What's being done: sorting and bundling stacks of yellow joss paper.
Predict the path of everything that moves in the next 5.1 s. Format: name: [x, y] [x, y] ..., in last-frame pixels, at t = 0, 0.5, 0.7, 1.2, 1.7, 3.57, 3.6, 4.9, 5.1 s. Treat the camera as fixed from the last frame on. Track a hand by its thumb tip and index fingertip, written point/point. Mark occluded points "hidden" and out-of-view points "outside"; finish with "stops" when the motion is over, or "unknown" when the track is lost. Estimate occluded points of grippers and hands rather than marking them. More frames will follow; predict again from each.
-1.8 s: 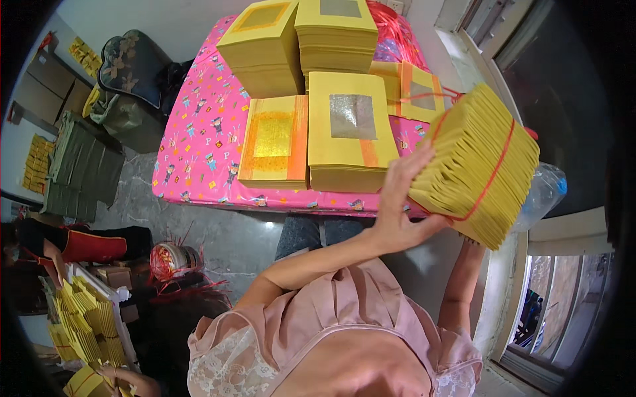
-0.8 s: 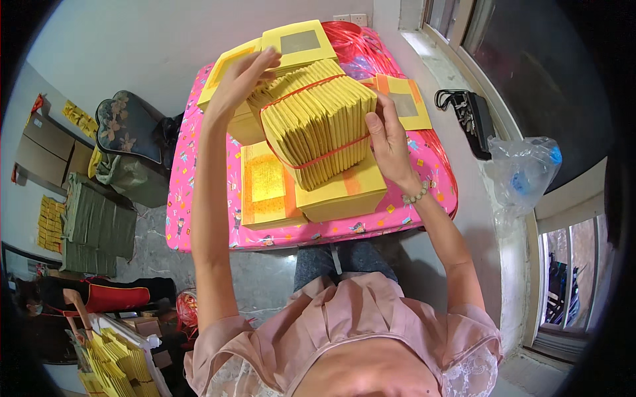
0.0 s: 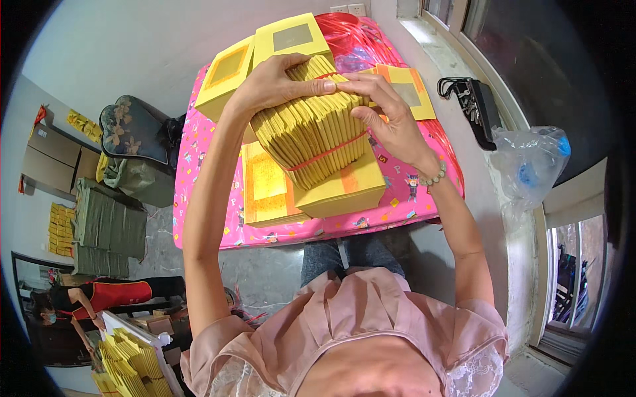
yellow joss paper bundle tied with red string: [313, 125] [312, 127] [314, 128] [309, 129] [304, 123] [202, 234] [202, 238] [179, 137] [185, 130]
left hand: [333, 90]/[312, 66] [338, 87]/[321, 73] [341, 89]/[323, 77] [332, 82]/[307, 55] [321, 184]/[245, 112] [200, 263]/[210, 251] [201, 269]/[211, 258] [166, 146]/[166, 161] [178, 150]/[172, 152]
right hand: [353, 108]/[341, 86] [357, 115]/[349, 96] [357, 119]/[351, 98] [350, 118]/[349, 87] [373, 128]/[364, 115] [401, 232]/[395, 230] [367, 232]/[361, 235] [350, 244]/[347, 242] [361, 238]/[358, 235]

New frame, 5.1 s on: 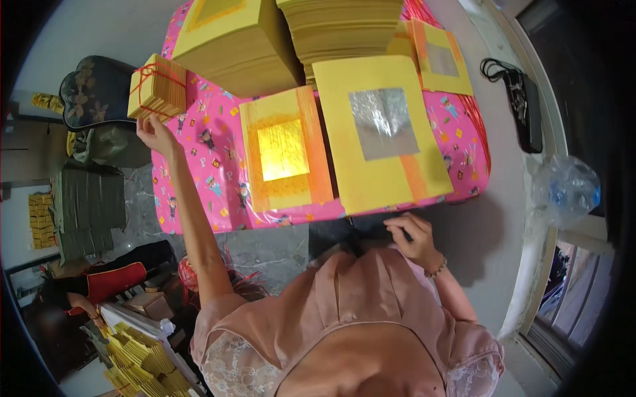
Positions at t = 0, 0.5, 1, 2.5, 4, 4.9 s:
thin sheaf of yellow joss paper: hidden [386, 138] [385, 131] [381, 123] [372, 84] [369, 92]
left hand: [151, 116]/[143, 119] [366, 215]/[364, 181] [370, 190]/[368, 183] [379, 184]/[382, 165] [395, 147]/[390, 95] [389, 162]/[387, 111]
right hand: [392, 227]/[390, 224] [440, 195]/[448, 179] [428, 181]/[427, 174] [434, 168]/[418, 150] [397, 59]/[396, 54] [365, 64]/[362, 58]

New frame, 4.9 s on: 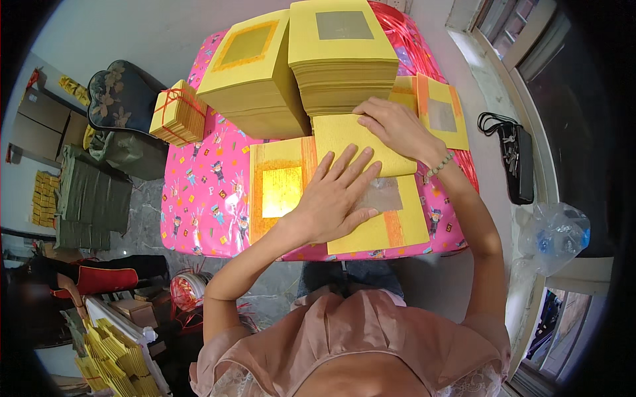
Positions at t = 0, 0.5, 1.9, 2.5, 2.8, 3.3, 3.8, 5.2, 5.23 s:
thin sheaf of yellow joss paper: [364, 146] [365, 146] [360, 145] [360, 138] [361, 131] [432, 132] [430, 190] hidden hidden
right hand: [363, 119]/[363, 113] [364, 121]/[363, 110] [384, 173]/[395, 170] [385, 172]/[384, 156] [393, 161]/[402, 141] [468, 159]/[461, 145] [448, 195]/[453, 188] [413, 233]/[413, 222] [413, 233]/[413, 221]

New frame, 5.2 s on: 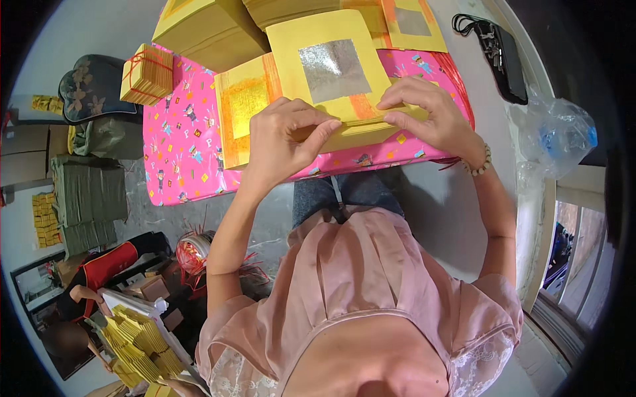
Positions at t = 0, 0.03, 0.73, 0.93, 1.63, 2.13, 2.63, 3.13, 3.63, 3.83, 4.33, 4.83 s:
thin sheaf of yellow joss paper: [330, 69] [330, 69] [328, 63] [328, 59] [327, 41] [325, 39] [325, 44] [326, 45] [322, 39] stops
left hand: [335, 123]/[330, 120] [335, 123]/[330, 120] [330, 114]/[326, 111] [326, 92]/[328, 87] [245, 31]/[282, 27] [351, 101]/[345, 54] [349, 101]/[341, 54] [350, 104]/[339, 56] unknown
right hand: [392, 119]/[389, 107] [392, 119]/[390, 107] [382, 114]/[381, 96] [381, 105]/[383, 94] [358, 23]/[360, 15] [340, 14]/[344, 8] [320, 24]/[316, 17] [322, 26]/[318, 18] [355, 55]/[359, 50] [352, 61]/[357, 56] [353, 66]/[358, 60] [352, 70]/[354, 59]

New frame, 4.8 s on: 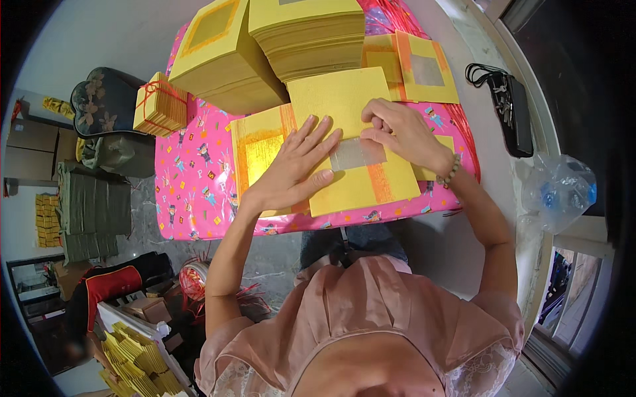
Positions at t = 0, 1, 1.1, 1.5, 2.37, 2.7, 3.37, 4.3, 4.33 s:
thin sheaf of yellow joss paper: [340, 103] [374, 99] [394, 100] [427, 149] [419, 150] [427, 160] [432, 155] stops
left hand: [334, 175]/[338, 133] [351, 127]/[376, 112] [363, 138]/[392, 120] [346, 192]/[352, 161] [341, 198]/[347, 172] [342, 208]/[345, 179] [345, 206]/[347, 183] [346, 189]/[344, 181] [345, 187]/[344, 180]
right hand: [369, 133]/[372, 122] [416, 101]/[404, 98] [437, 111]/[423, 104] [452, 157]/[450, 147] [442, 161]/[451, 150] [445, 157]/[449, 141] [413, 197]/[413, 171] [407, 187]/[407, 174] [407, 187]/[408, 173]

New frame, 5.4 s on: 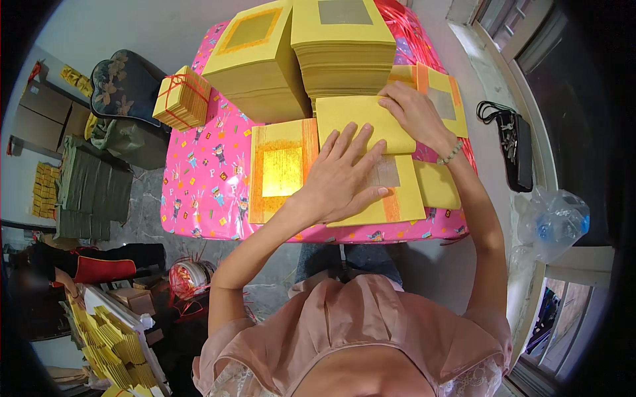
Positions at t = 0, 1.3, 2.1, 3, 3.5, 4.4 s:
thin sheaf of yellow joss paper: [365, 125] [364, 128] [361, 123] [358, 124] [360, 112] [433, 171]
left hand: [386, 191]/[380, 142] [380, 188]/[379, 143] [375, 187]/[376, 144] [348, 182]/[354, 147] [348, 142]/[362, 129] [364, 196]/[380, 176]
right hand: [384, 100]/[386, 96] [360, 104]/[358, 99] [384, 151]/[391, 147] [378, 154]/[383, 141] [378, 147]/[382, 129] [457, 186]/[457, 175]

